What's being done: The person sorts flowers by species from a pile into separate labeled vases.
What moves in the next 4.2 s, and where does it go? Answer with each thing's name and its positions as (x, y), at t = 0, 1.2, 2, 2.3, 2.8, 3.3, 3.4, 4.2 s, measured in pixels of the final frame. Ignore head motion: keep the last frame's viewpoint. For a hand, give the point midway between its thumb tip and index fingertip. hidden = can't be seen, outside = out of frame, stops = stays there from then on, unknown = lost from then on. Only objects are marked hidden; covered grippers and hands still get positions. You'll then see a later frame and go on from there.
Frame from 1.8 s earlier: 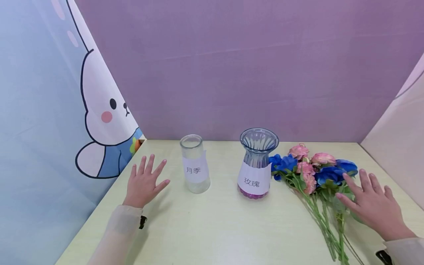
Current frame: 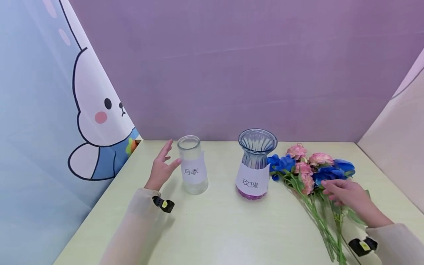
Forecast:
pink flower sprig with two blooms and a bud: (305, 180) (305, 180) (300, 178) (298, 178) (306, 164) (320, 159) (321, 159) (316, 172)
right hand: (322, 184) (312, 206) (305, 204) (304, 199) (305, 184) (309, 176) (309, 176) (296, 185)

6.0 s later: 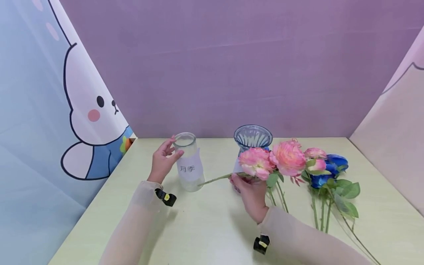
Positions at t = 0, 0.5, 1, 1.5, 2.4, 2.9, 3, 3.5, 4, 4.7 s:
pink flower sprig with two blooms and a bud: (262, 168) (255, 160) (251, 152) (258, 142) (260, 131) (247, 126) (243, 125) (231, 115) (220, 112) (208, 113)
right hand: (234, 173) (227, 168) (225, 160) (229, 147) (228, 135) (219, 131) (217, 130) (211, 127) (203, 125) (196, 129)

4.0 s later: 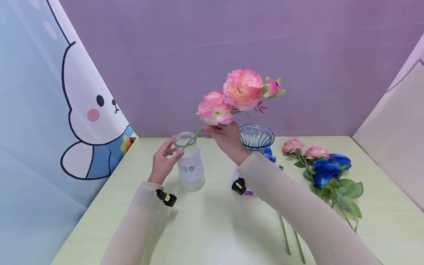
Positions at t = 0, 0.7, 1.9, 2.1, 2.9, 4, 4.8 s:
pink flower sprig with two blooms and a bud: (221, 111) (208, 112) (195, 125) (188, 130) (185, 134) (180, 136) (180, 136)
right hand: (204, 124) (196, 129) (191, 135) (192, 137) (193, 140) (218, 181) (277, 190)

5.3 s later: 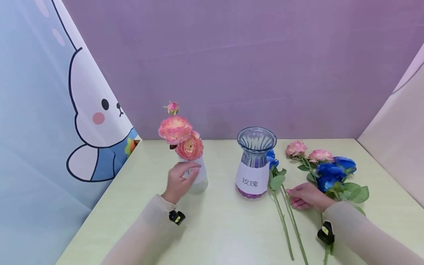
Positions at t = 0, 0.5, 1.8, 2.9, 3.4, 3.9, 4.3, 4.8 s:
large open blue rose: (284, 191) (284, 191) (289, 175) (334, 156) (337, 156) (337, 151) (340, 149) (339, 129)
left hand: (196, 167) (233, 155) (247, 153) stops
right hand: (287, 196) (280, 197) (285, 182) (323, 159) (329, 158) (327, 150) (325, 147) (322, 130)

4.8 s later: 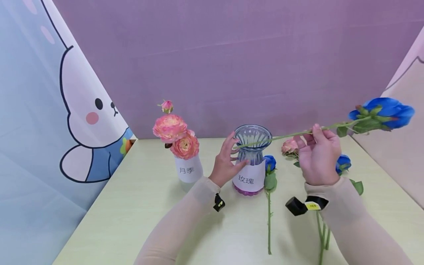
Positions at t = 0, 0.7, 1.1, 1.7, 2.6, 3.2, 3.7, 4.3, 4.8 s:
large open blue rose: (333, 126) (343, 121) (344, 114) (328, 102) (295, 100) (279, 104) (288, 110) (284, 112) (278, 121)
right hand: (317, 127) (330, 120) (325, 117) (303, 115) (275, 122) (263, 126) (259, 127) (263, 127) (268, 136)

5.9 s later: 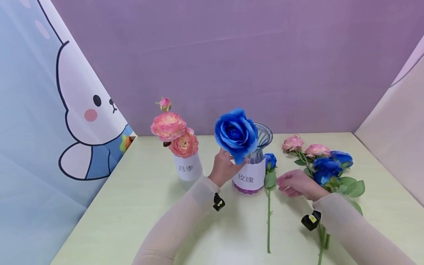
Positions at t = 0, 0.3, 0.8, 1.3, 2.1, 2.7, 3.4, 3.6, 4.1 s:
smaller half-open blue rose: (269, 192) (270, 192) (270, 192) (290, 179) (307, 162) (320, 148) (331, 121) (333, 114) (314, 104)
right hand: (275, 184) (269, 195) (269, 196) (287, 180) (303, 162) (316, 146) (326, 119) (326, 113) (302, 108)

